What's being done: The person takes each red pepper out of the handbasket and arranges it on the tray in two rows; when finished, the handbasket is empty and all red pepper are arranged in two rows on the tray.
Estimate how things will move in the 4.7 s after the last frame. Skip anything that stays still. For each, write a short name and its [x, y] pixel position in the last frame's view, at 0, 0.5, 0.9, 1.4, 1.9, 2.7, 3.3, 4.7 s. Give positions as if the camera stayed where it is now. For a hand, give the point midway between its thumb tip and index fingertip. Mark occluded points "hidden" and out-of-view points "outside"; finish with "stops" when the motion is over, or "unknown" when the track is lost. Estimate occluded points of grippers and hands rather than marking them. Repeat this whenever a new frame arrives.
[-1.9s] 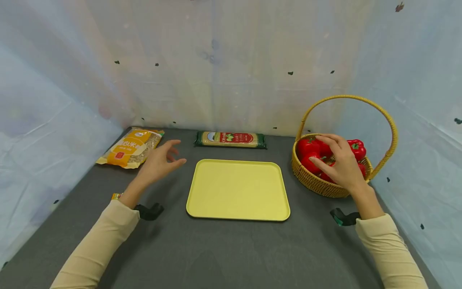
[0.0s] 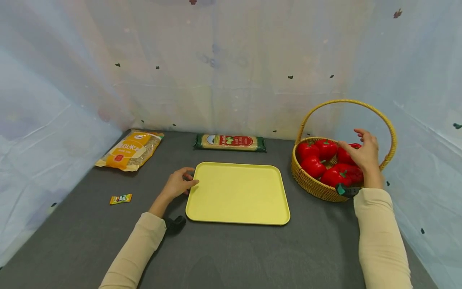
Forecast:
red bell pepper: [349, 153] [349, 153] [349, 153] [349, 153] [351, 150] [326, 138] [270, 139] [217, 163]
right hand: [348, 135] [351, 138] [352, 142] [353, 147] [356, 145] [327, 130] [273, 137] [217, 159]

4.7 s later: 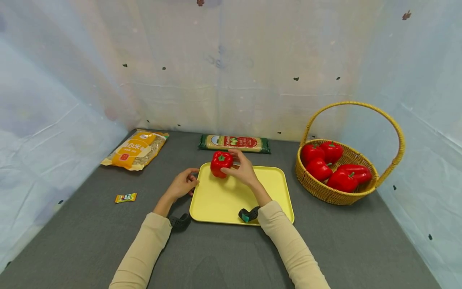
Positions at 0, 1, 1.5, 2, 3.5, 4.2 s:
right hand: [222, 160] [217, 161] [216, 160] [215, 159] [249, 156] [299, 145]

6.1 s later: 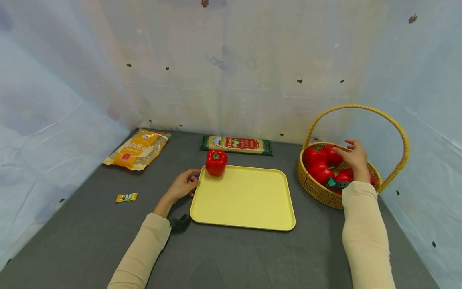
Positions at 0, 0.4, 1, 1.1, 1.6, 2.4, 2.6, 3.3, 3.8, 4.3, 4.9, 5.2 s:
red bell pepper: [333, 155] [333, 155] [335, 154] [335, 152] [339, 147] [323, 141] [310, 142] [271, 147] [258, 155] [251, 162] [247, 166] [247, 165]
right hand: [339, 144] [338, 146] [337, 151] [338, 149] [343, 143] [325, 137] [312, 138] [271, 144] [259, 152] [251, 159] [248, 162] [248, 162]

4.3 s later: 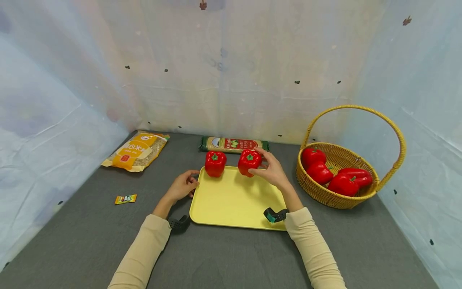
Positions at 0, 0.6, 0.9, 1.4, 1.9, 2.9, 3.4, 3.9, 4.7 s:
right hand: [249, 159] [247, 163] [247, 162] [249, 162] [257, 156] [311, 142] [319, 141] [318, 144] [314, 151]

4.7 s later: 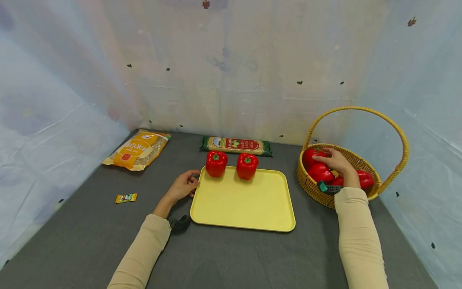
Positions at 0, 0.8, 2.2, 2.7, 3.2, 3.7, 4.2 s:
red bell pepper: [314, 157] [322, 150] [288, 157] [281, 165] [278, 169] stops
right hand: [316, 152] [325, 146] [287, 153] [278, 161] stops

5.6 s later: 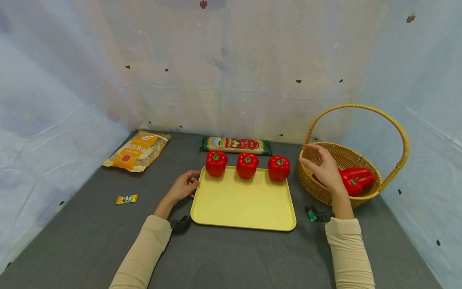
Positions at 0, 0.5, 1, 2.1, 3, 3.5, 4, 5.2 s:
red bell pepper: [359, 175] [359, 175] [359, 175] [359, 175] [359, 176] [354, 168] [352, 152] [274, 154]
right hand: [301, 152] [325, 149] [338, 149] [342, 160] [346, 169] [350, 163] [351, 146] [280, 153]

